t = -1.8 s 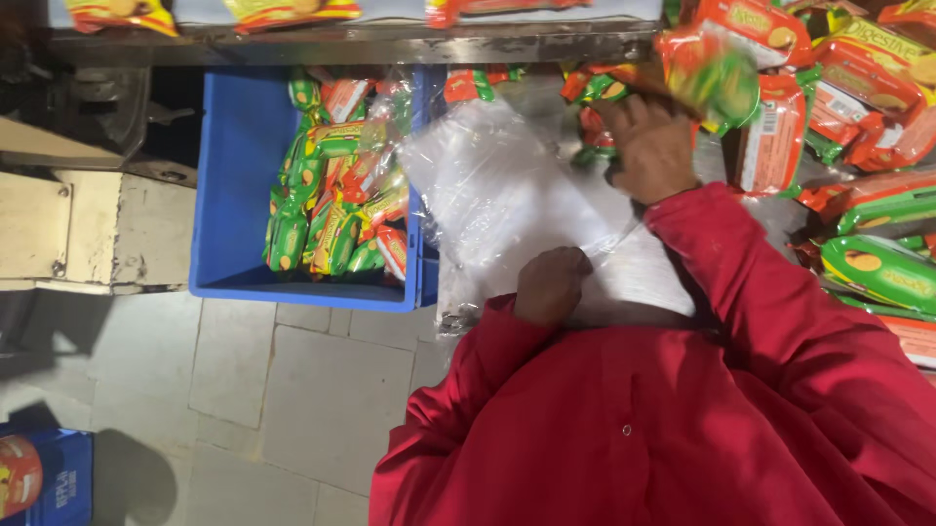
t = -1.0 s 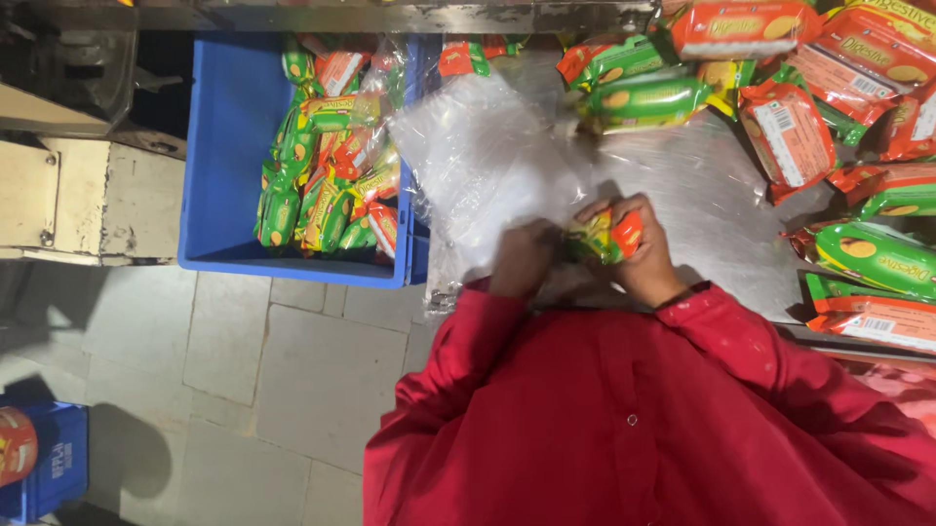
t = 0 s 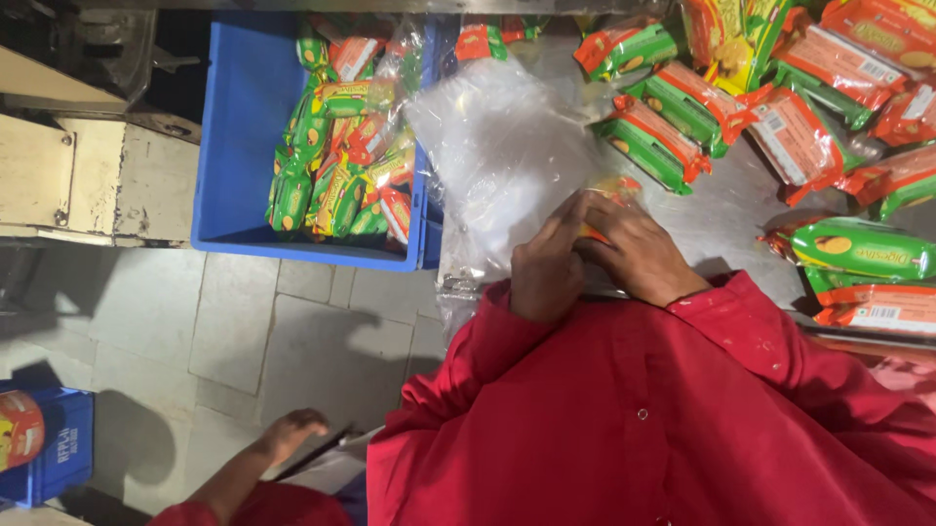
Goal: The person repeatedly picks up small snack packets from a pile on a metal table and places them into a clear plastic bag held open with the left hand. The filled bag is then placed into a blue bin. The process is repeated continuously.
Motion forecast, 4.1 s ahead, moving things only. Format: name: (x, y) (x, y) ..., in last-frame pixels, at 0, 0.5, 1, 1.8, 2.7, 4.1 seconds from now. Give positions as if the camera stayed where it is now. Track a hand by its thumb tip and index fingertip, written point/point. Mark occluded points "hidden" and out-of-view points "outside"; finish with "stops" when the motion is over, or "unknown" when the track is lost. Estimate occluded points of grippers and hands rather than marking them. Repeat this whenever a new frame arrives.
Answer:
green and orange biscuit packet: (607, 205) (552, 163) (541, 162) (541, 162) (526, 140) (518, 137)
green and orange biscuit packet: (651, 143) (651, 143) (657, 165) (678, 194) (554, 175) (550, 167)
green and orange biscuit packet: (699, 105) (699, 105) (699, 105) (699, 105) (699, 105) (638, 201)
clear plastic bag: (519, 168) (532, 171) stops
left hand: (577, 257)/(597, 198) (590, 250)/(600, 194) (565, 247)/(563, 182) (561, 248)/(589, 214) (588, 244)/(606, 203) (576, 245)/(578, 199)
right hand: (599, 249)/(593, 233) (601, 242)/(591, 223) (678, 199)/(675, 147) (684, 221)/(688, 168) (597, 236)/(583, 212) (639, 225)/(661, 199)

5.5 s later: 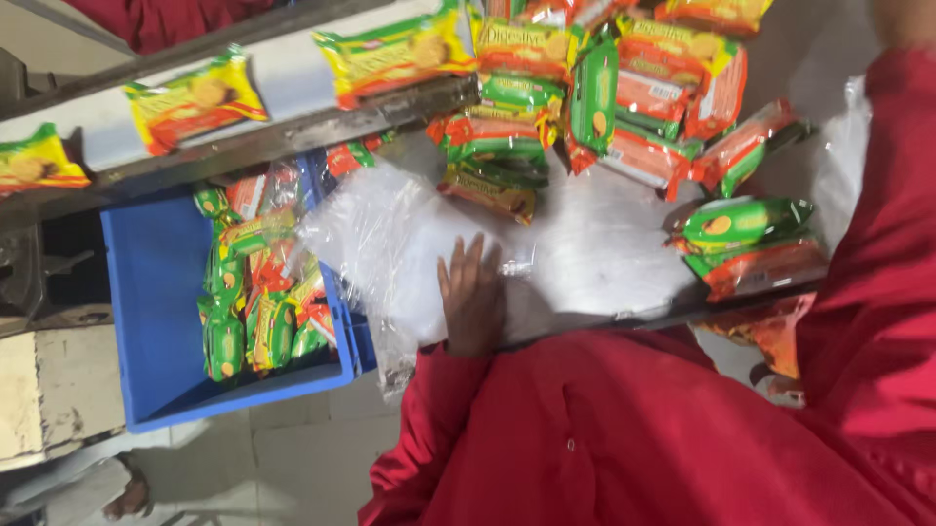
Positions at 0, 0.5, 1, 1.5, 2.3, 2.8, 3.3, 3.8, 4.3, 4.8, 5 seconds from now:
green and orange biscuit packet: (490, 190) (490, 190) (522, 125) (532, 156) (517, 273) (517, 260) (500, 223) (419, 239) stops
green and orange biscuit packet: hidden hidden hidden hidden (546, 127) (546, 127) (546, 127) (546, 127) (539, 181) (511, 190) (515, 183)
clear plastic bag: (402, 248) (401, 250) (407, 240) (409, 241) (405, 244) (402, 245) (418, 241) (422, 239) (414, 237) (417, 245) (420, 246)
left hand: (505, 280)/(497, 249) (502, 271)/(485, 257) (513, 284)/(490, 266) (502, 303)/(493, 289) (476, 273)/(480, 259) (478, 268)/(481, 226) (492, 293)/(492, 241) (485, 289)/(466, 237) (479, 298)/(488, 255) (472, 304)/(460, 254) (477, 305)/(470, 251)

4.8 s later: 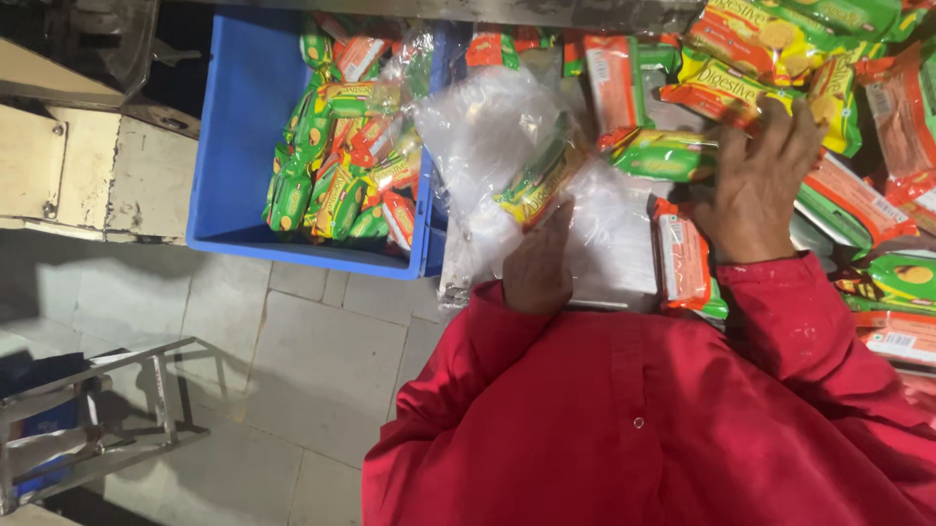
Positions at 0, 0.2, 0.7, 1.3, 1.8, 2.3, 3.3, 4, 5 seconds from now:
green and orange biscuit packet: (538, 172) (538, 172) (538, 172) (538, 172) (533, 170) (548, 157) (548, 157) (579, 155) hidden
green and orange biscuit packet: (665, 153) (669, 148) (679, 187) (630, 265) (582, 197) (582, 184) (582, 184) (609, 179) hidden
green and orange biscuit packet: (683, 256) (683, 256) (683, 256) (683, 256) (683, 256) (659, 254) (675, 233) (664, 220) hidden
clear plastic bag: (526, 175) (532, 177) (532, 175) (530, 178) (548, 185) (553, 182) (564, 171) (605, 182) outside
left hand: (557, 256)/(569, 201) (562, 259)/(586, 203) (561, 261)/(563, 197) (567, 270)/(576, 214) (595, 264)/(618, 224) (573, 265)/(601, 222) (574, 260)/(602, 226) (615, 267)/(663, 231) (587, 238)/(604, 206)
right hand: (682, 190)/(708, 121) (674, 192)/(669, 133) (689, 240)/(670, 171) (659, 258)/(652, 223) (597, 229)/(608, 200) (642, 208)/(629, 181) (675, 296)/(666, 214) (628, 230)/(671, 208) outside

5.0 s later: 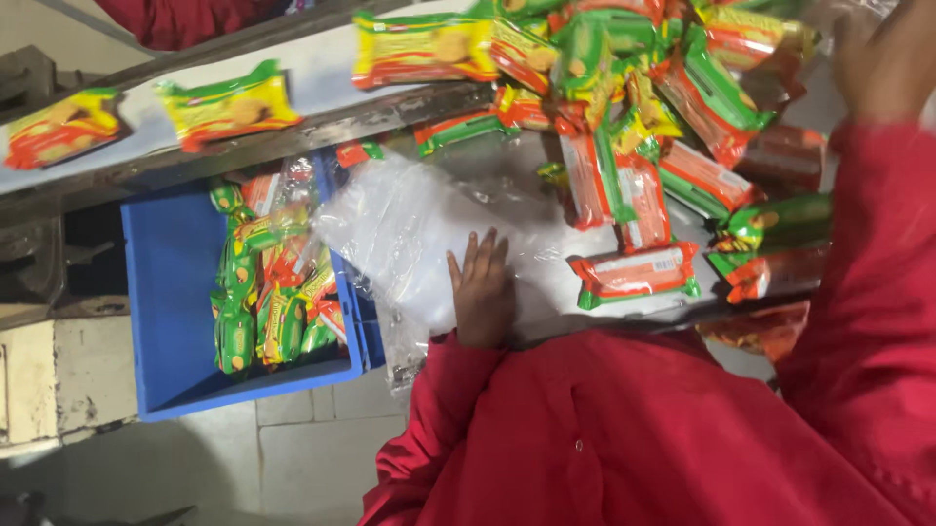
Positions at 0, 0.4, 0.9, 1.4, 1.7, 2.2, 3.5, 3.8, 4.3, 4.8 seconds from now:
green and orange biscuit packet: (636, 275) (636, 275) (598, 214) (573, 228) (582, 221) (530, 291) (424, 238) (424, 238) (462, 187) (482, 171)
green and orange biscuit packet: hidden hidden hidden (540, 143) (540, 143) (540, 143) (536, 184) (532, 281) (490, 205) (504, 201)
green and orange biscuit packet: (641, 202) (641, 202) (641, 202) (641, 202) (641, 202) (641, 202) (641, 202) (641, 202) (641, 202) (614, 173)
clear plastic bag: (424, 234) (435, 244) (426, 237) (429, 246) (424, 243) (424, 241) (457, 233) (492, 232) (486, 212) (496, 197)
left hand: (506, 277)/(507, 244) (531, 277)/(524, 277) (520, 285)/(509, 278) (526, 307)/(517, 303) (516, 280)/(506, 285) (502, 268)/(510, 266) (490, 297)/(490, 251) (518, 306)/(507, 251) (528, 298)/(533, 261) (513, 289)/(517, 233)
right hand: (831, 35)/(870, 4) (703, 212)/(696, 207) (612, 227)/(605, 191) (622, 221)/(625, 186) (602, 261)/(559, 226) (542, 309)/(547, 290) (535, 207)/(522, 166) (552, 304)/(527, 296) (518, 274)/(507, 270) (622, 160)/(610, 157)

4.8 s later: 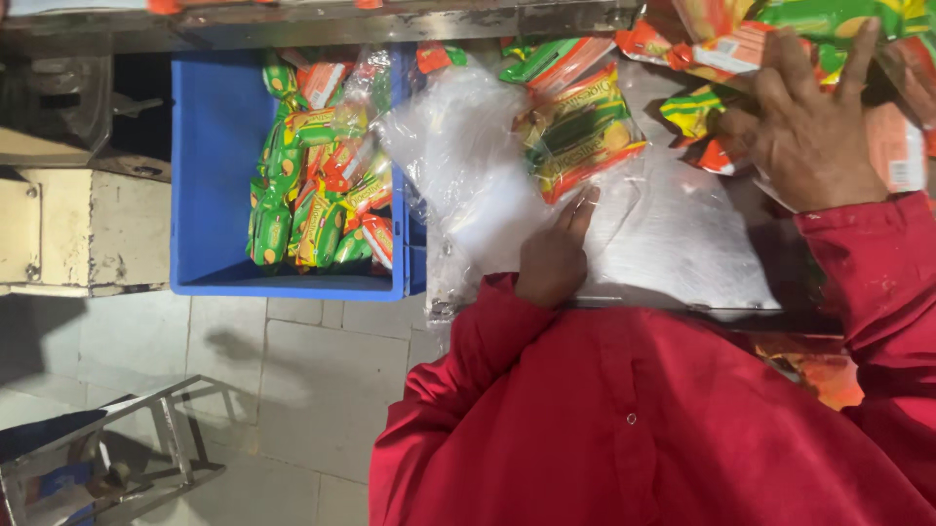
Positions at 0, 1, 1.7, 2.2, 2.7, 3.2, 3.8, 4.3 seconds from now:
green and orange biscuit packet: (573, 114) (566, 112) outside hidden hidden hidden hidden hidden
green and orange biscuit packet: (588, 153) (581, 151) (934, 52) hidden hidden hidden hidden hidden
green and orange biscuit packet: (731, 150) (745, 212) outside hidden hidden hidden hidden hidden
clear plastic bag: (581, 146) (588, 163) outside hidden hidden hidden hidden hidden
green and orange biscuit packet: (563, 63) (563, 63) (563, 63) (563, 63) (549, 56) (661, 136) (638, 208) (626, 250)
clear plastic bag: hidden hidden (476, 162) (486, 162) (497, 176) (493, 168) (500, 172) (500, 176)
left hand: (571, 250)/(593, 191) (593, 251)/(645, 219) (571, 237)/(585, 192) (563, 194)/(558, 201) (593, 250)/(579, 253) (568, 222)/(565, 218) (545, 247)/(559, 221) (553, 278)/(588, 221)
right hand: (738, 137)/(725, 130) (590, 247)/(575, 223) (923, 138)/outside (884, 70)/(926, 6) (552, 119)/(517, 101) (638, 169)/(658, 102) (619, 217)/(665, 184) (609, 245)/(633, 227)

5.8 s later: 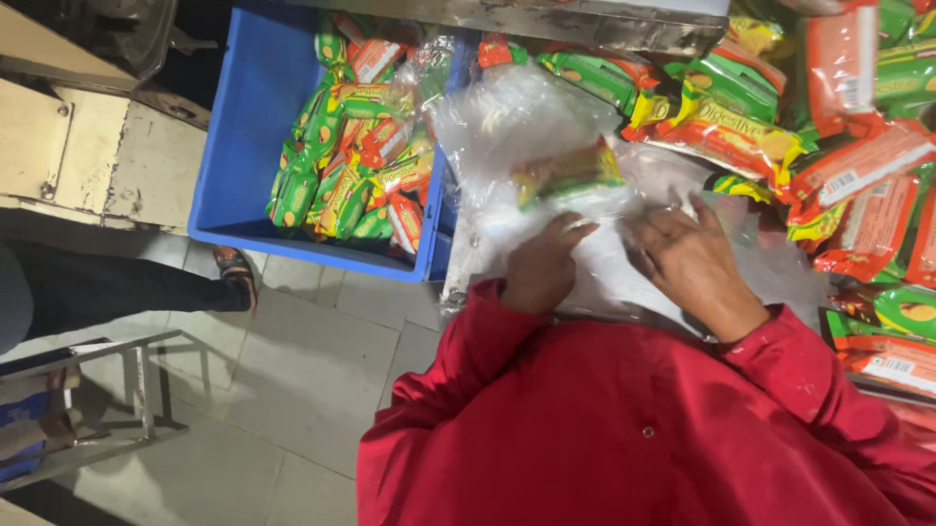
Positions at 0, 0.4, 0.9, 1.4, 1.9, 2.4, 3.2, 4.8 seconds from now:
green and orange biscuit packet: (567, 175) (608, 191) (608, 191) (608, 191) (560, 175) (544, 162) (544, 148) hidden
green and orange biscuit packet: (717, 139) (707, 130) (842, 175) (652, 278) (582, 194) (578, 189) (572, 173) hidden
green and orange biscuit packet: hidden hidden (686, 133) (686, 133) (686, 133) (659, 127) (602, 204) hidden
clear plastic bag: (556, 183) (582, 177) (571, 196) (553, 197) (555, 187) (558, 177) (563, 175) hidden
left hand: (570, 252)/(602, 224) (590, 258)/(628, 221) (594, 257)/(605, 246) (595, 272)/(609, 216) (625, 276)/(651, 231) (590, 268)/(623, 236) (590, 248)/(610, 204) (607, 252)/(603, 253)
right hand: (634, 248)/(631, 224) (716, 150)/(718, 114) (797, 200)/(890, 116) (624, 282)/(633, 266) (621, 258)/(624, 247) (659, 176)/(656, 110) (609, 254)/(598, 240) outside

